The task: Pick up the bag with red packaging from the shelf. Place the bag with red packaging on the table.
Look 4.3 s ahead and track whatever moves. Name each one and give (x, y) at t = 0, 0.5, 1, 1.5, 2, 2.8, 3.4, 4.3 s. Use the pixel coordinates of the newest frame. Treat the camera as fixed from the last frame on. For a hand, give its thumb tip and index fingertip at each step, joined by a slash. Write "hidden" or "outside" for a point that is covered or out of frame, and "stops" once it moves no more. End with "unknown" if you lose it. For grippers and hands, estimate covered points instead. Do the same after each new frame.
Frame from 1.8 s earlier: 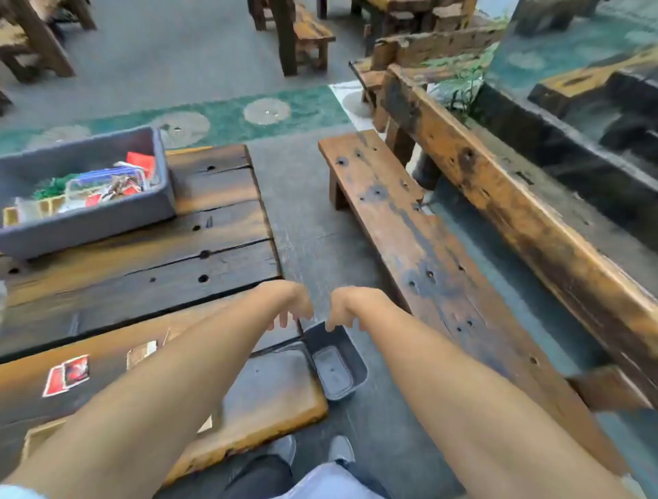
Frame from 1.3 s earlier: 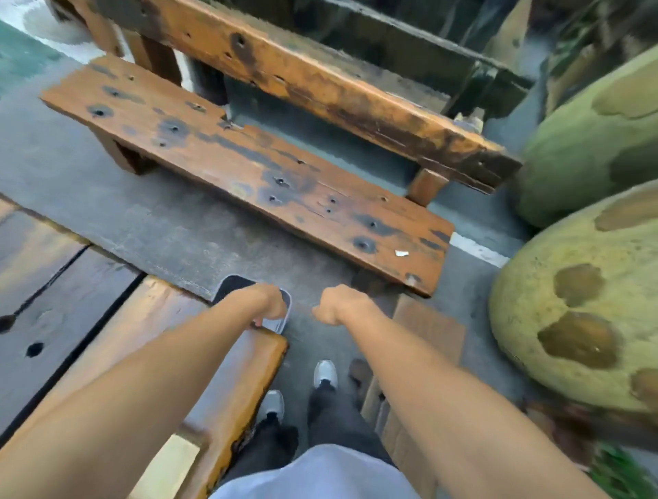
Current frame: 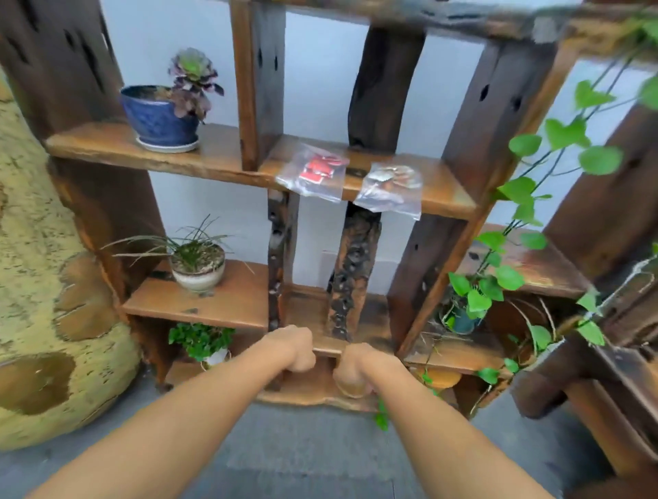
clear zip bag for red packets: (314, 171) (320, 170) (320, 170) (318, 183) (278, 251) (115, 445) outside hidden
bunch of red packets: (320, 168) (322, 165) (323, 168) (322, 179) (278, 243) (105, 450) outside hidden
left hand: (308, 355)/(299, 353) (305, 146)/(297, 153) (309, 165)/(302, 176) (298, 186)/(304, 203) (267, 234)/(285, 246) (73, 440)/(93, 449) unknown
right hand: (344, 371)/(349, 373) (329, 172)/(336, 183) (327, 171)/(341, 185) (317, 182)/(310, 201) (281, 237)/(280, 245) (146, 432)/(132, 442) outside unknown

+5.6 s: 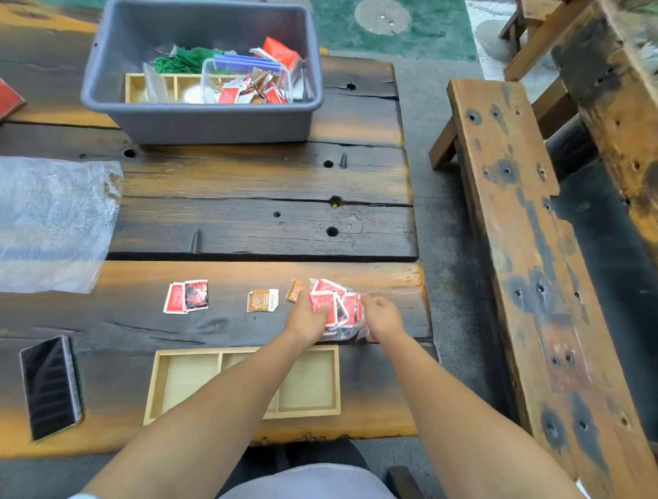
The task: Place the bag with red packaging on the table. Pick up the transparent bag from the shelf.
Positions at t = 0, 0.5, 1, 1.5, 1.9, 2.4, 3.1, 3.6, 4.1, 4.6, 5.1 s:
clear zip bag for red packets: (339, 311) (359, 303) stops
bunch of red packets: (336, 307) (349, 299) stops
left hand: (326, 303)/(317, 292) (326, 309)/(326, 294) (183, 381)/(183, 385) outside outside outside unknown
right hand: (364, 296)/(366, 313) (384, 312)/(394, 293) (215, 350)/(226, 339) outside outside outside unknown

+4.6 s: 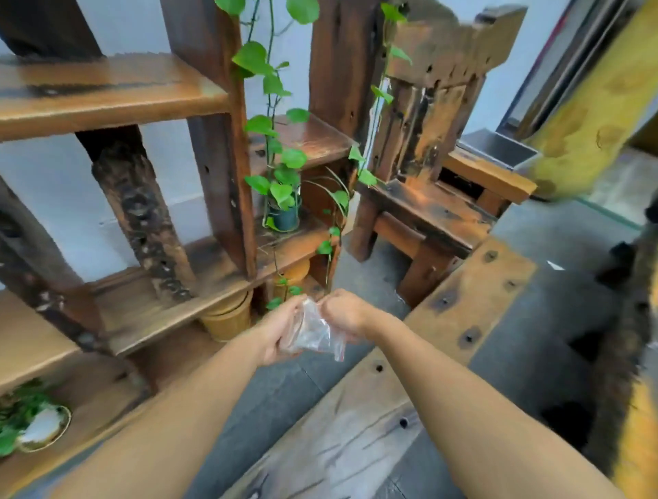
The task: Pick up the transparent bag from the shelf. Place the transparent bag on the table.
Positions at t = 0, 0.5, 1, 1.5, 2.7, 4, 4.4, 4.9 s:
clear zip bag for brown packets: (314, 329) (470, 484) outside outside hidden hidden hidden hidden
bunch of brown and white packets: (306, 327) (464, 483) outside outside hidden hidden hidden hidden
left hand: (310, 299)/(316, 320) (470, 433)/(460, 463) outside outside unknown
right hand: (325, 315)/(322, 320) (502, 464)/(505, 488) outside outside unknown

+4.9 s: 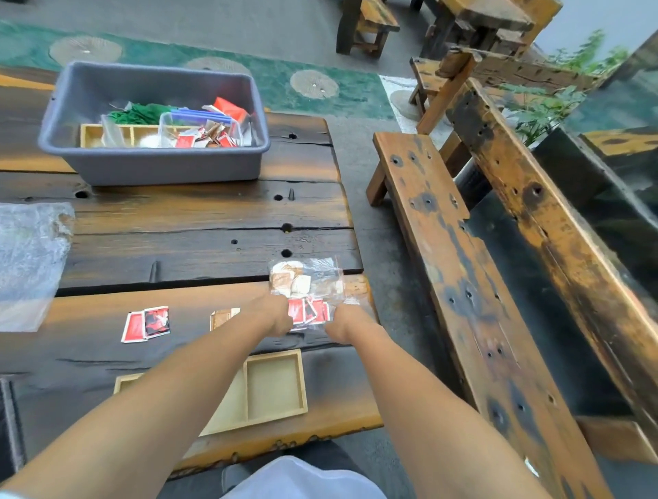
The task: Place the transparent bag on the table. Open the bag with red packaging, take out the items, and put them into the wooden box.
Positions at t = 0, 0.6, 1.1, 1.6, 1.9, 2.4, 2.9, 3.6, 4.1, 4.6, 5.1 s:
clear zip bag for red packets: (317, 314) (326, 315) (318, 320) (292, 327) (285, 330) (292, 327) (286, 332) (282, 318) (287, 307) (272, 336) (306, 408)
bunch of red packets: (307, 312) (302, 311) hidden hidden hidden hidden (281, 341) (278, 323) (287, 316) (280, 350) (328, 426)
left hand: (287, 317)/(280, 319) (333, 313)/(330, 323) (320, 307)/(321, 320) (282, 323)/(285, 322) (277, 320)/(278, 320) (285, 328)/(290, 334) (281, 330)/(286, 337) (287, 325)/(279, 321) (290, 279)/(288, 282) (261, 292)/(264, 302) (254, 362)/(255, 377)
right hand: (332, 325)/(339, 322) (349, 325)/(347, 322) (321, 329)/(328, 329) (269, 344)/(287, 346) (274, 334)/(296, 339) (300, 331)/(305, 331) (297, 333)/(294, 341) (290, 313)/(291, 326) (301, 275)/(295, 278) (277, 375)/(261, 344) (309, 401)/(303, 425)

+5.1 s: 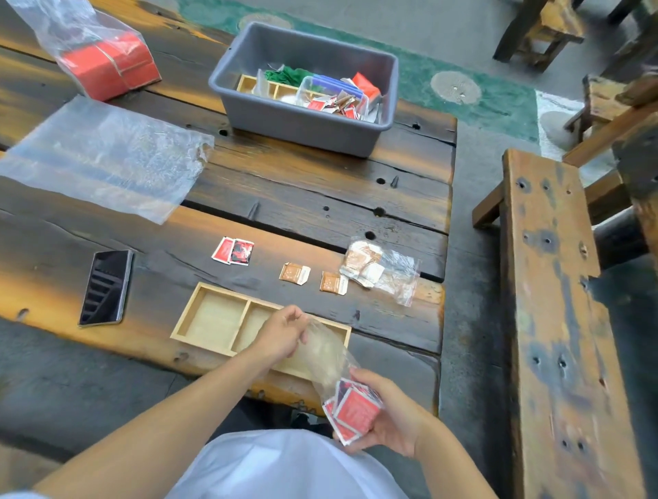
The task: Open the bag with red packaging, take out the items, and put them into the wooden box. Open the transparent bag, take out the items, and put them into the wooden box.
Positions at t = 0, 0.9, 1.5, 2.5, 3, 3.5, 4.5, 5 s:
clear zip bag for red packets: (337, 381) (331, 347) (376, 303) (373, 334) stops
clear zip bag for brown packets: (380, 272) (380, 272) (380, 272) (380, 272) (383, 267) (381, 265) (331, 244) (294, 260)
bunch of red packets: (352, 411) (317, 345) stops
bunch of brown and white packets: (363, 263) (363, 263) (363, 263) (363, 263) (364, 262) (364, 261) (328, 252) (288, 272)
left hand: (306, 316)/(302, 329) (296, 322)/(299, 336) (295, 315)/(298, 323) (328, 295)/(328, 303) (369, 292)/(370, 297) (361, 278)/(363, 283) (306, 214)/(296, 226) (262, 221)/(272, 233)
right hand: (343, 372)/(329, 394) (347, 321)/(342, 335) (390, 304)/(387, 306) (360, 319)/(381, 301) (406, 286)/(420, 290) (404, 285)/(408, 284) (362, 220)/(367, 208) (311, 227)/(310, 228)

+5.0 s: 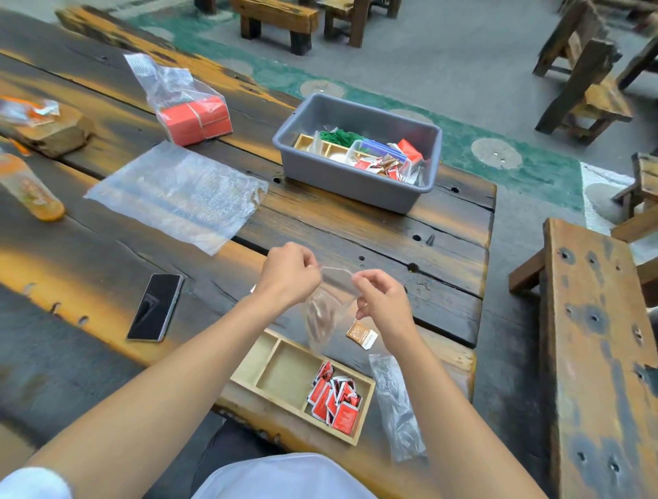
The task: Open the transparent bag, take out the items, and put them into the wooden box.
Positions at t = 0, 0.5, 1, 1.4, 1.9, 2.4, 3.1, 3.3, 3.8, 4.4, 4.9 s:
clear zip bag for brown packets: (330, 307) (316, 291) (295, 337) (307, 397) (304, 398) (295, 381) (297, 360) (324, 330) (416, 373) (404, 398) (401, 397)
bunch of brown and white packets: (322, 317) (303, 315) (284, 364) (316, 425) (316, 414) (300, 383) (289, 390) (293, 375) stops
left hand: (307, 268)/(314, 280) (284, 259)/(295, 256) (279, 274)/(287, 261) (266, 345)/(274, 349) (268, 340)/(268, 378) (311, 365)/(292, 396) (303, 323)/(287, 359) (319, 302)/(308, 324) (402, 380)/(396, 350) (396, 408)/(385, 390) (354, 333)/(350, 332)
right hand: (351, 279)/(349, 279) (288, 344)/(307, 294) (275, 371)/(265, 333) (300, 395)/(286, 427) unknown

